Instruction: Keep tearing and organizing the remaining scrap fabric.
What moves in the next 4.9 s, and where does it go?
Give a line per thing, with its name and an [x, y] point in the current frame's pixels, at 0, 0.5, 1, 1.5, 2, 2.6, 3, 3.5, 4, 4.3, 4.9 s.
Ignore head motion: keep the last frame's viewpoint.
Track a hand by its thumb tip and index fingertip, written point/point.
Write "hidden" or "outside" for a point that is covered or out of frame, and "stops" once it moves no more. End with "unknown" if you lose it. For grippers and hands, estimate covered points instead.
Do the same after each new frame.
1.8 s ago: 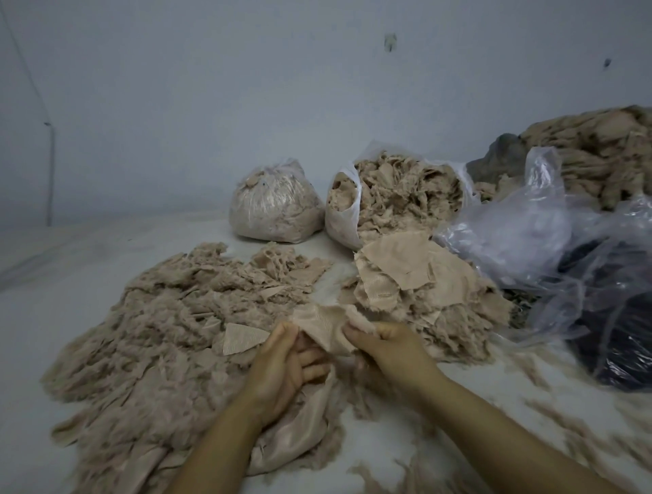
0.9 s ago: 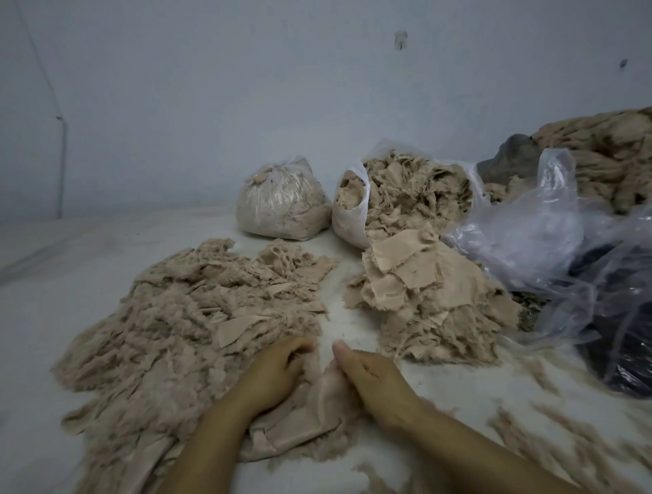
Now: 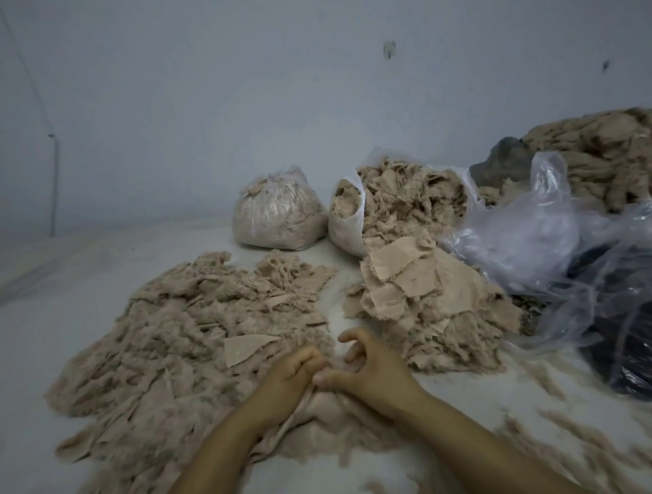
large squarish beige fabric piece: [326, 416] [350, 380] [360, 338] [376, 280] [416, 287] stops
triangular beige fabric scrap: hidden hidden hidden hidden [307, 374] [316, 370] [309, 380] [338, 405] [343, 396] [333, 403] [377, 389]
left hand: [322, 355]/[318, 374] [348, 391]/[349, 379] [322, 351]/[328, 352] [322, 373]/[322, 390] [280, 329]/[302, 330] [311, 376]/[304, 377] [299, 349]/[300, 366] [336, 442]/[343, 374] [327, 369]/[332, 353] [306, 349]/[314, 348] [348, 366]/[329, 323]
right hand: [311, 375]/[331, 351] [352, 310]/[361, 329] [367, 284]/[368, 301] [400, 230]/[399, 245] [318, 390]/[316, 356] [338, 339]/[334, 351] [329, 365]/[337, 369] [351, 376]/[360, 358] [354, 378]/[358, 366] [334, 394]/[352, 387] [372, 356]/[370, 368]

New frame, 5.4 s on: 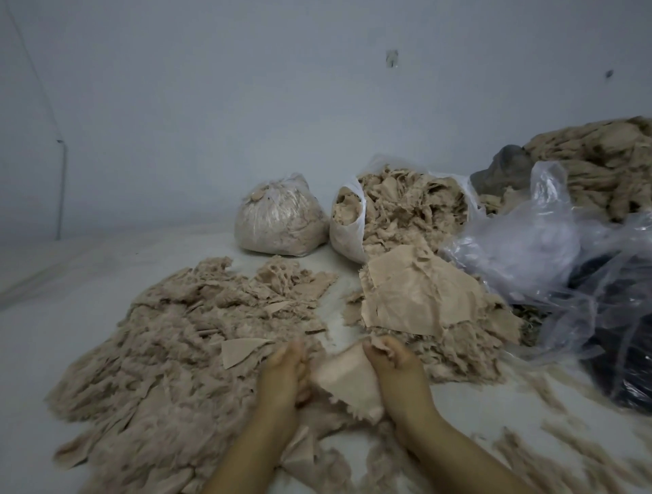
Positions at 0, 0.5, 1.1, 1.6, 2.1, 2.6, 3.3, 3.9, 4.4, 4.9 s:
triangular beige fabric scrap: [349, 380] [341, 387] [316, 357] [323, 365] [325, 350] [390, 282] stops
shiny beige fabric scrap: hidden hidden hidden hidden hidden [300, 412] [329, 395] [363, 343] [367, 334] [335, 353]
left hand: [301, 335]/[308, 360] [324, 341]/[331, 357] [287, 328]/[303, 333] [295, 329]/[311, 334] [288, 330]/[295, 359] [295, 370]/[302, 372] [317, 347]/[308, 367] [331, 373]/[323, 392] [325, 352]/[319, 370] [316, 322]/[329, 321]
right hand: [363, 342]/[361, 348] [349, 354]/[354, 375] [320, 382]/[325, 391] [335, 353]/[341, 369] [350, 308]/[356, 329] [316, 385]/[323, 391] [338, 361]/[351, 379] [383, 310]/[369, 310] [390, 304]/[376, 302] [327, 351]/[331, 370]

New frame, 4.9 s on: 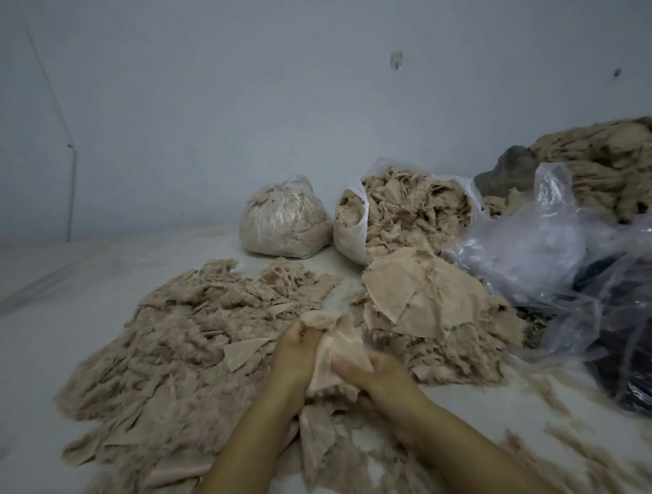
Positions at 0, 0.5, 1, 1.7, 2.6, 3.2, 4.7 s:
shiny beige fabric scrap: [336, 354] [330, 380] [309, 367] [335, 381] [409, 288] [409, 288] hidden
crumpled frayed beige fabric scrap: hidden hidden hidden hidden [313, 375] [333, 342] [402, 262]
left hand: [319, 324]/[331, 322] [331, 332]/[344, 347] [312, 328]/[328, 339] [318, 336]/[327, 355] [293, 410]/[298, 401] [323, 386]/[322, 385] [298, 352]/[296, 331]
right hand: [330, 352]/[334, 371] [352, 362]/[355, 354] [344, 348]/[340, 362] [348, 321]/[357, 342] [325, 349]/[341, 366] [336, 354]/[339, 364] [424, 264]/[428, 248]

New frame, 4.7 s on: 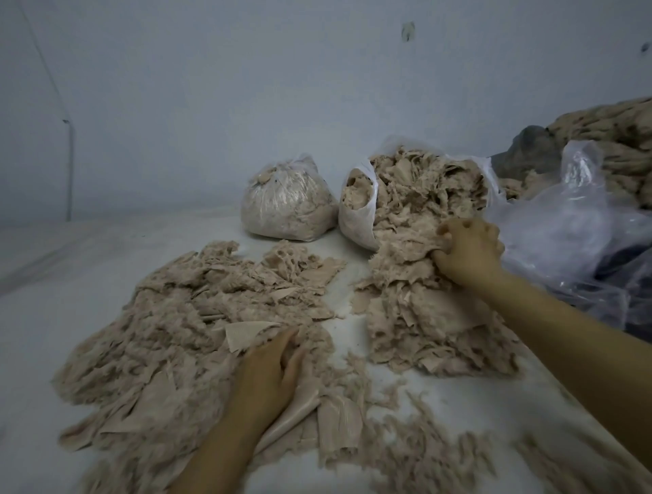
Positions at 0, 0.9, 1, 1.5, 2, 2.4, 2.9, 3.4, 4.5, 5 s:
smooth beige fabric piece with frayed edge: [321, 416] [345, 417] [347, 404] [350, 417] [334, 411] [361, 383] [287, 386] [309, 416] [321, 346] [406, 261]
left hand: [302, 340]/[299, 318] [334, 386]/[330, 400] [316, 364]/[314, 382] [345, 366]/[351, 358] [286, 333]/[291, 339] [282, 318]/[309, 334] [287, 329]/[298, 331] [341, 356]/[345, 367] [288, 324]/[295, 349] [319, 335]/[311, 326]
right hand: [436, 250]/[441, 232] [371, 348]/[368, 360] [385, 336]/[379, 343] [348, 340]/[342, 372] [329, 372]/[340, 393] [346, 338]/[346, 351] [360, 322]/[358, 354] [316, 325]/[321, 347] [345, 311]/[350, 330] [406, 229]/[403, 240]

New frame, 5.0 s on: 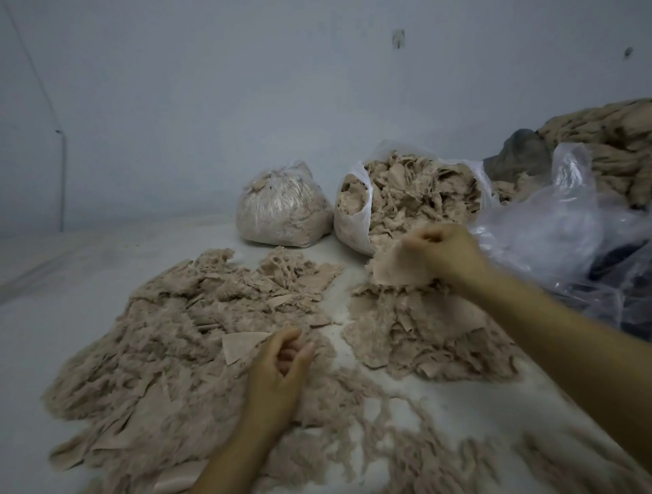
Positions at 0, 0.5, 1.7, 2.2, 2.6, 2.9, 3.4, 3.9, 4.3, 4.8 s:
smooth beige fabric piece with frayed edge: [402, 265] [317, 391] [305, 385] [313, 367] [425, 258] [420, 264] stops
ribbed beige fabric scrap: hidden hidden hidden hidden hidden [295, 376] [295, 376] [308, 380] [330, 380] [331, 364]
clump of loose beige threads: [433, 458] [433, 458] [433, 458] [433, 458] [433, 458] [395, 465] outside outside stops
left hand: [316, 342]/[308, 333] [310, 343]/[317, 349] [303, 337]/[314, 346] [300, 336]/[312, 348] [313, 366]/[312, 364] [273, 374]/[285, 370] [277, 343]/[284, 340] [290, 357]/[296, 359] [291, 351]/[291, 370] [315, 346]/[323, 377]
right hand: [401, 234]/[398, 244] [343, 346]/[356, 367] [316, 362]/[329, 383] [323, 321]/[329, 342] [386, 265]/[381, 256] [334, 373]/[337, 357] [356, 411]/[365, 441] [315, 353]/[327, 359] [353, 354]/[347, 371] [347, 346]/[325, 349]

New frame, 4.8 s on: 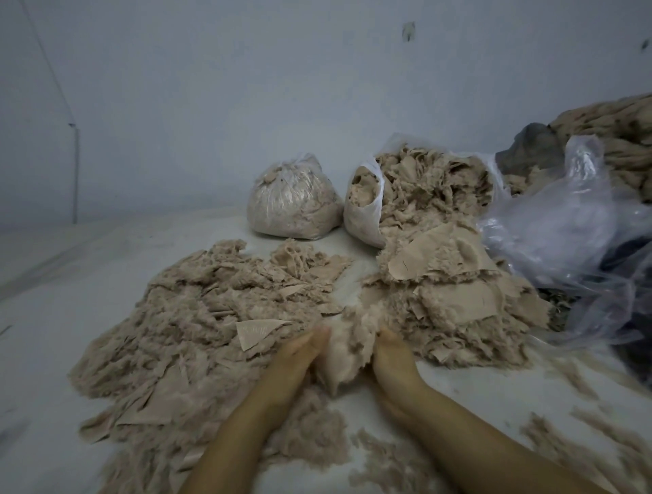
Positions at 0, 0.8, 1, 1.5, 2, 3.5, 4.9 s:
ribbed beige fabric scrap: [346, 346] [331, 364] [329, 370] [311, 351] [297, 346] [352, 341] [426, 264]
left hand: [331, 329]/[338, 359] [318, 325]/[332, 340] [317, 323]/[335, 339] [304, 319]/[320, 328] [297, 316]/[320, 327] [344, 340]/[343, 358] [296, 322]/[309, 329]
right hand: [360, 331]/[340, 334] [361, 328]/[353, 338] [338, 330]/[336, 350] [366, 326]/[362, 367] [355, 319]/[348, 344] [373, 294]/[366, 302] [302, 381]/[314, 362]

